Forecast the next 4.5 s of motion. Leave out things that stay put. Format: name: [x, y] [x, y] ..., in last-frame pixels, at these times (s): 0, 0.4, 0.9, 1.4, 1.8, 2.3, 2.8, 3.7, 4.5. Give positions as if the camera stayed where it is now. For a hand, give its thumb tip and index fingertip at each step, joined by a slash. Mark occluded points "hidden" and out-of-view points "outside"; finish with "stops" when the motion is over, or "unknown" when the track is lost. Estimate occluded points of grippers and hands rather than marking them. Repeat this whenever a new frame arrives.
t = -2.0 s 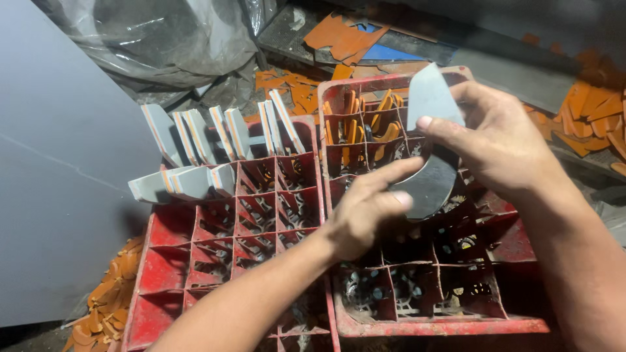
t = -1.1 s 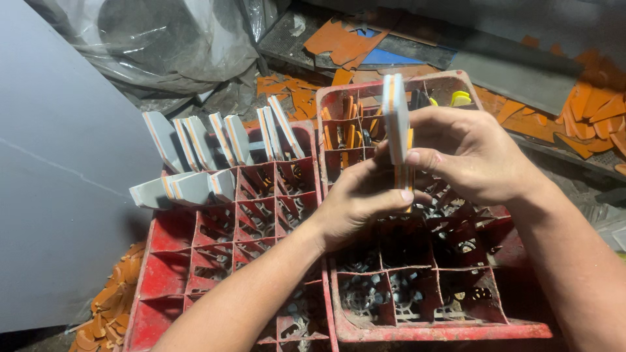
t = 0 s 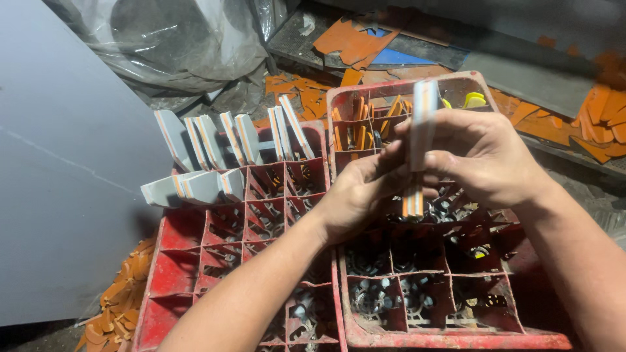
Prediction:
grey knife-shaped blank with black handle: [420, 152] [478, 138] [466, 130] [476, 135] [469, 147] [482, 154] [456, 211] hidden hidden
left hand: [410, 179]/[425, 163] [413, 195]/[431, 180] [423, 183]/[426, 158] [431, 189]/[433, 164] [429, 201]/[433, 172] [423, 201]/[438, 174] [442, 192]/[452, 203] [508, 220]/[490, 222] [493, 223]/[478, 224]
right hand: [425, 158]/[404, 128] [455, 141]/[423, 122] [446, 160]/[416, 129] [448, 165]/[431, 141] [434, 164]/[421, 146] [472, 190]/[436, 149] [486, 166]/[439, 201] outside [514, 95]/[535, 70]

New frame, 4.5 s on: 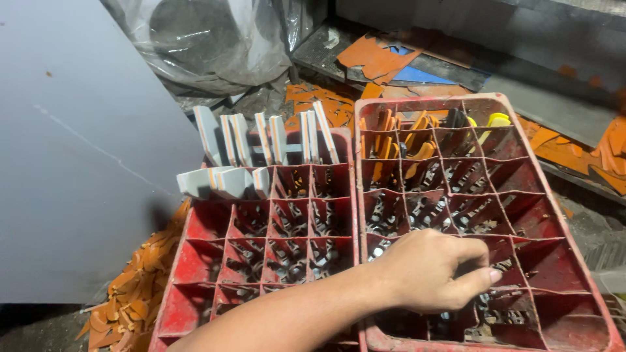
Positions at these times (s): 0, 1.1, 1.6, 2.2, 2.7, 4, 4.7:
grey layered knife-shaped blank: [261, 182] [512, 104] [387, 146] [377, 157] [409, 164] [444, 198] [430, 204]
curved orange and black handle piece: [422, 154] hidden hidden [429, 152] [431, 194] [405, 199] [399, 202]
left hand: [494, 279]/[477, 275] [387, 146]/[440, 158] [393, 171]/[407, 160] [375, 186]/[393, 171] [403, 200]/[416, 197] [389, 252]/[386, 231] [381, 257]/[375, 235]
right hand: [531, 131]/[557, 105] [487, 90]/[477, 58] [428, 177]/[410, 162] [444, 150]/[433, 140] [467, 201]/[438, 186] [403, 235]/[400, 207] [390, 241]/[386, 217]

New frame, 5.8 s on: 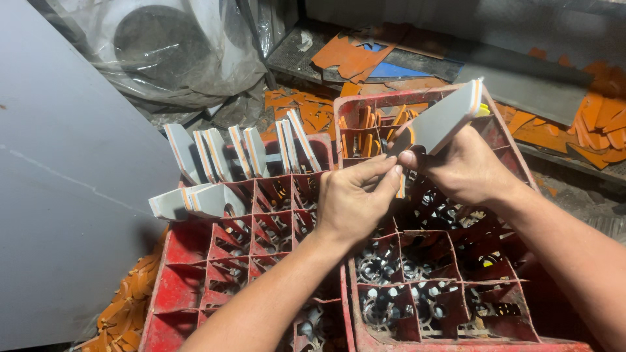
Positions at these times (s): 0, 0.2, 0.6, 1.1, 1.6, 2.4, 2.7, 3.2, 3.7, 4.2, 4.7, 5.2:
grey layered knife-shaped blank: [433, 132] [443, 127] [454, 131] [454, 127] [478, 118] [425, 98] [416, 87] [422, 95] [423, 111] [376, 111] [382, 115] [394, 109]
curved orange and black handle piece: [400, 151] [407, 144] [408, 147] [411, 144] [421, 141] hidden hidden hidden [398, 153] hidden hidden hidden
curved orange and black handle piece: hidden hidden hidden hidden hidden hidden hidden hidden hidden hidden [461, 102] [467, 115]
left hand: [397, 171]/[396, 157] [402, 174]/[398, 150] [406, 176]/[396, 146] [410, 173]/[400, 147] [410, 157]/[408, 149] [398, 160]/[393, 141] [405, 144]/[377, 137] [398, 155]/[389, 160] [406, 150]/[407, 154] [384, 137]/[381, 118] [387, 136]/[397, 132] [398, 138]/[398, 131]
right hand: [403, 158]/[400, 143] [410, 155]/[405, 141] [414, 152]/[414, 129] [413, 151]/[412, 129] [444, 140]/[422, 89] [422, 116]/[429, 107] [440, 114]/[432, 92] [422, 116]/[421, 111] [431, 130]/[414, 115] [412, 140]/[416, 134] [473, 78]/[456, 78] [463, 102]/[448, 72]

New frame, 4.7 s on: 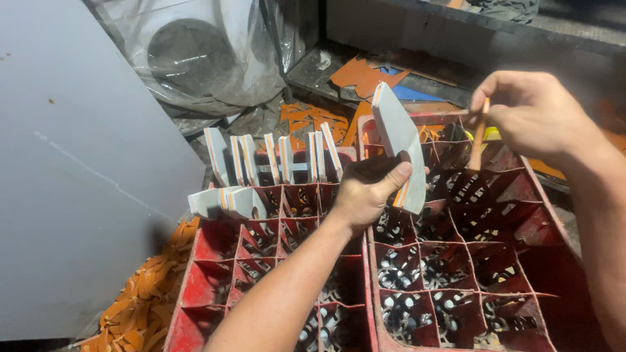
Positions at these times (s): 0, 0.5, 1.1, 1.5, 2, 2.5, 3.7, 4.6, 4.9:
grey layered knife-shaped blank: [403, 145] [415, 140] [420, 144] [410, 140] [413, 142] [414, 143] [396, 136] [404, 139] [412, 149]
curved orange and black handle piece: [478, 137] [484, 150] [427, 182] [419, 182] [416, 182] [416, 181] [407, 171] [414, 175] [419, 181]
left hand: [408, 166]/[417, 161] [418, 168]/[417, 161] [413, 172]/[414, 163] [409, 172]/[410, 170] [410, 173]/[412, 169] [411, 174]/[412, 168] [403, 173]/[407, 157] [408, 178]/[411, 162] [415, 192]/[405, 139]
right hand: [491, 116]/[475, 115] [481, 138]/[467, 109] [424, 170]/[418, 152] [422, 166]/[416, 152] [423, 167]/[418, 152] [422, 167]/[415, 153] [410, 217]/[418, 122] [417, 210]/[418, 131] [422, 176]/[415, 154]

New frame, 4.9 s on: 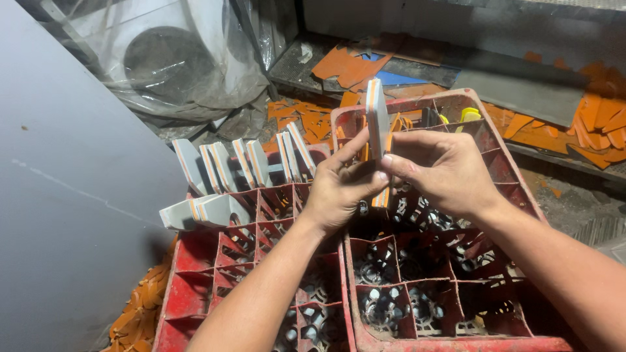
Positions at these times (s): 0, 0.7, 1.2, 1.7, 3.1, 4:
grey layered knife-shaped blank: [379, 137] [396, 111] [405, 126] [410, 128] [514, 162] [407, 223]
curved orange and black handle piece: [388, 168] [398, 156] [399, 171] [402, 170] hidden hidden
left hand: [385, 180]/[373, 127] [396, 180]/[392, 160] [388, 191]/[403, 184] [418, 210]/[411, 192] [385, 158]/[414, 180] [392, 196]/[408, 204]
right hand: [390, 163]/[383, 141] [410, 143]/[410, 135] [416, 152]/[404, 132] [416, 154]/[441, 144] [550, 87]/[491, 169] [415, 164]/[399, 213]

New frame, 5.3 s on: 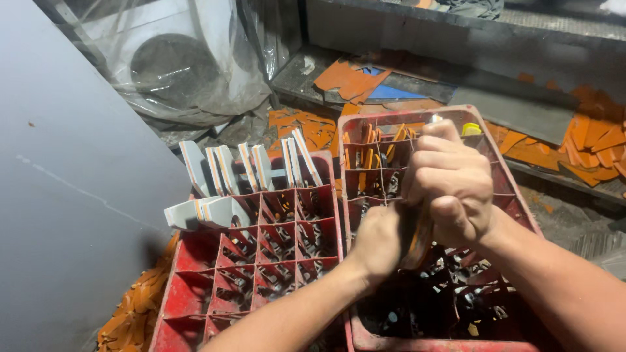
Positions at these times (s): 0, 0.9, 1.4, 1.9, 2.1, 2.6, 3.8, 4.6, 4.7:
grey layered knife-shaped blank: [421, 215] [591, 170] hidden hidden hidden hidden hidden hidden hidden
grey layered knife-shaped blank: [225, 212] [225, 212] [225, 212] [225, 212] [225, 212] [226, 214] [354, 143] [361, 146] [360, 145]
left hand: [399, 201]/[419, 223] [456, 258]/[447, 262] [469, 295]/[459, 280] [471, 298]/[462, 281] [477, 305]/[474, 291] [475, 314]/[472, 301] [361, 158]/[381, 156] [367, 161]/[379, 162] [366, 160]/[379, 162]
right hand: [442, 203]/[419, 203] [604, 106]/[586, 136] unknown

